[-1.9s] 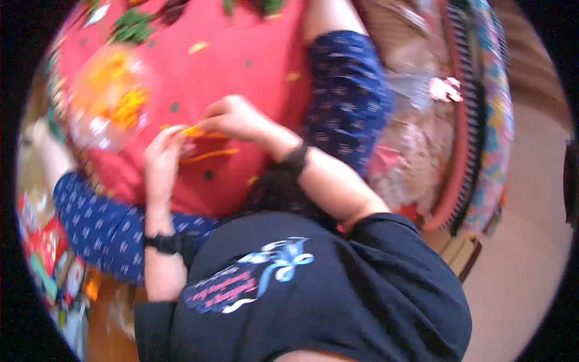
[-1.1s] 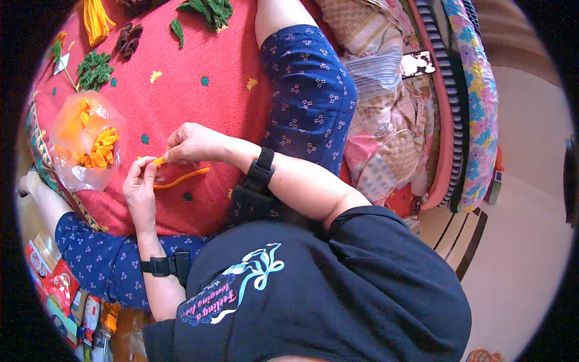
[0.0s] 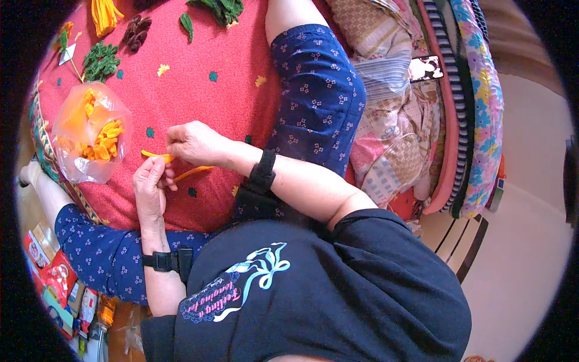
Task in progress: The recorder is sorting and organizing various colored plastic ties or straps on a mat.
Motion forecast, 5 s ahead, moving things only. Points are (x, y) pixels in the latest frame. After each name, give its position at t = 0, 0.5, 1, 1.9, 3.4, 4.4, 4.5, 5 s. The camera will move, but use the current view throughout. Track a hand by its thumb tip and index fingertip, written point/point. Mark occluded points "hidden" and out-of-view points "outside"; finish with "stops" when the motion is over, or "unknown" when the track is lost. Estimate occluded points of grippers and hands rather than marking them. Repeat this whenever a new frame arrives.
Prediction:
orange pipe cleaner: (167, 158) (173, 153) (176, 148) (184, 156) (175, 145) (180, 148) (178, 150) (178, 139)
left hand: (160, 159)/(166, 160) (163, 152)/(171, 153) (175, 153)/(177, 153) (172, 153)/(179, 156) (164, 151)/(179, 147) (178, 157)/(183, 159) (171, 156)/(177, 158) (174, 155)/(176, 152)
right hand: (172, 149)/(174, 147) (179, 151)/(180, 154) (182, 142)/(185, 146) (183, 149)/(182, 150) (178, 138)/(181, 138) (185, 149)/(186, 155) (183, 141)/(183, 141) (181, 146)/(188, 144)

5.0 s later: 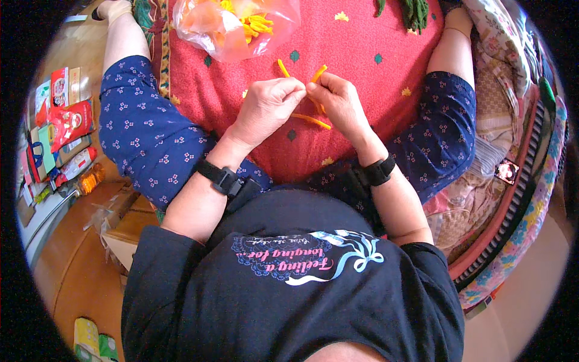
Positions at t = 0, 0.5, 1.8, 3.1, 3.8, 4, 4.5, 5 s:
orange pipe cleaner: (313, 81) (312, 83) (309, 82) (302, 83) (302, 84) (302, 81) (300, 88) (300, 100)
left hand: (303, 91)/(303, 90) (299, 83)/(302, 88) (290, 78)/(288, 76) (294, 77)/(296, 78) (298, 84)/(302, 87) (296, 81)/(298, 86) (295, 83)/(296, 90) (298, 92)/(296, 100)
right hand: (310, 89)/(314, 92) (313, 85)/(313, 90) (325, 75)/(325, 76) (308, 84)/(308, 85) (307, 87)/(306, 91) (311, 82)/(310, 83) (311, 89)/(308, 85) (308, 97)/(307, 96)

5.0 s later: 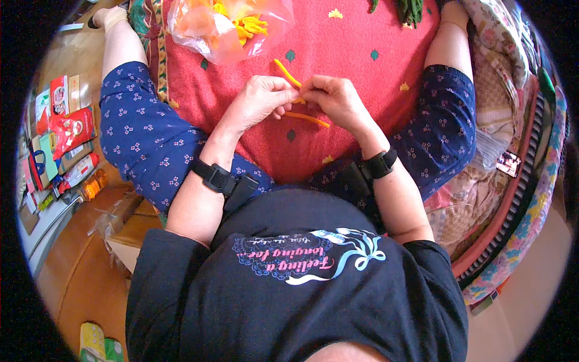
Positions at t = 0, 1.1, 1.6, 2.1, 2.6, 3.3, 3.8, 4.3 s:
orange pipe cleaner: (298, 100) (291, 83) (283, 84) (289, 83) (291, 86) (285, 76) (291, 81) (293, 75)
left hand: (295, 91)/(294, 99) (285, 84)/(288, 89) (274, 78)/(281, 78) (283, 81)/(285, 84) (283, 87)/(286, 85) (283, 77)/(286, 78) (285, 74)/(290, 78) (285, 68)/(288, 79)
right hand: (307, 96)/(305, 95) (297, 88)/(299, 87) (296, 92)/(294, 85) (295, 80)/(290, 85) (294, 81)/(285, 87) (295, 76)/(297, 75) (296, 87)/(300, 81) (306, 82)/(305, 70)

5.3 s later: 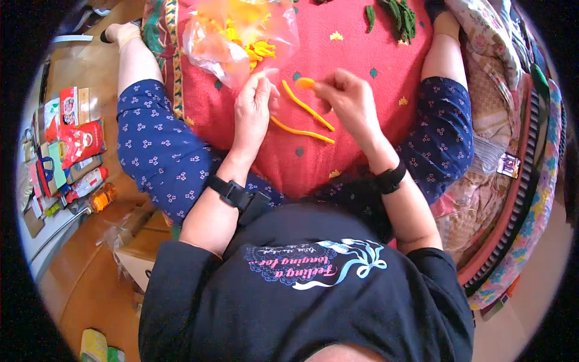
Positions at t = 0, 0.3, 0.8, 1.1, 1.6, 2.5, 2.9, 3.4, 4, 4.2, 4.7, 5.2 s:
orange pipe cleaner: (306, 83) (253, 58) hidden hidden hidden hidden hidden hidden hidden hidden hidden hidden
orange pipe cleaner: (306, 108) (303, 107) (300, 105) (300, 106) (282, 116) (287, 114) (284, 113) (280, 119) (298, 132) (303, 135) stops
left hand: (269, 82)/(276, 80) (249, 85)/(259, 80) (287, 104)/(290, 104) (272, 98)/(278, 92) (258, 99)/(263, 93) (256, 99)/(259, 96) (240, 93)/(248, 90) (235, 91)/(240, 90) (287, 105)/(292, 95) (295, 109)/(300, 105) (300, 113)/(299, 120) (304, 120)/(299, 126)
right hand: (313, 84)/(316, 88) (258, 58)/(255, 43) (311, 107)/(311, 104) (304, 107)/(309, 104) (289, 117)/(293, 114) (299, 109)/(299, 103) (297, 113)/(296, 108) (292, 120)/(294, 119) (307, 110)/(308, 108) (305, 112)/(310, 110) (305, 113)/(306, 111) (304, 111)/(303, 114)

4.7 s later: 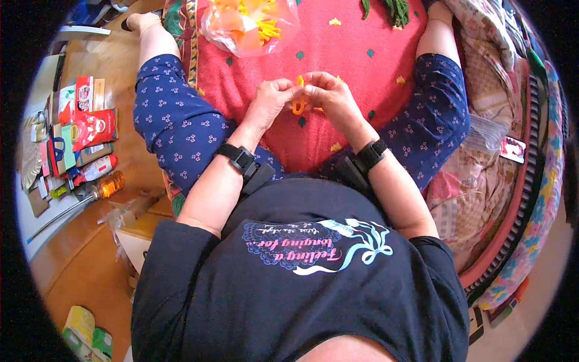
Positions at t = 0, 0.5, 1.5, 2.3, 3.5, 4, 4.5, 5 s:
orange pipe cleaner: (299, 102) (302, 105) (289, 117) (292, 93) (285, 89) (292, 89) (295, 90) (303, 83)
left hand: (302, 86)/(302, 94) (306, 94)/(301, 101) (296, 101)/(296, 106) (289, 91)/(289, 99) (273, 83)/(271, 80) (284, 87)/(287, 83) (289, 90)/(290, 90) (286, 79)/(291, 85)
right hand: (306, 86)/(308, 85) (306, 86)/(306, 89) (301, 102)/(299, 96) (299, 100)/(301, 98) (302, 103)/(300, 93) (306, 100)/(307, 94) (305, 96)/(310, 94) (321, 89)/(323, 89)

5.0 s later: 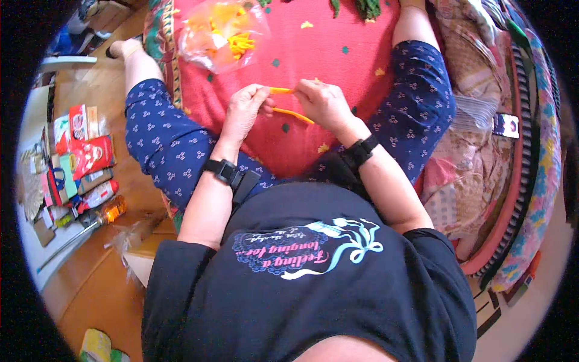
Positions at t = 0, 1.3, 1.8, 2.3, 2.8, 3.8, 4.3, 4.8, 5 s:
orange pipe cleaner: (281, 91) (284, 97) (286, 99) (287, 109) (289, 98) (290, 91) (291, 97) (285, 96) (289, 102)
left hand: (265, 88)/(271, 94) (277, 94)/(281, 99) (280, 96)/(283, 99) (282, 103)/(283, 109) (276, 95)/(278, 100) (279, 95)/(284, 97) (279, 98)/(283, 101) stops
right hand: (299, 94)/(302, 93) (292, 96)/(298, 95) (292, 99)/(296, 101) (292, 106)/(293, 113) (289, 100)/(288, 97) (291, 94)/(290, 92) (289, 94)/(290, 101) (292, 96)/(289, 92) (291, 97)/(288, 95)

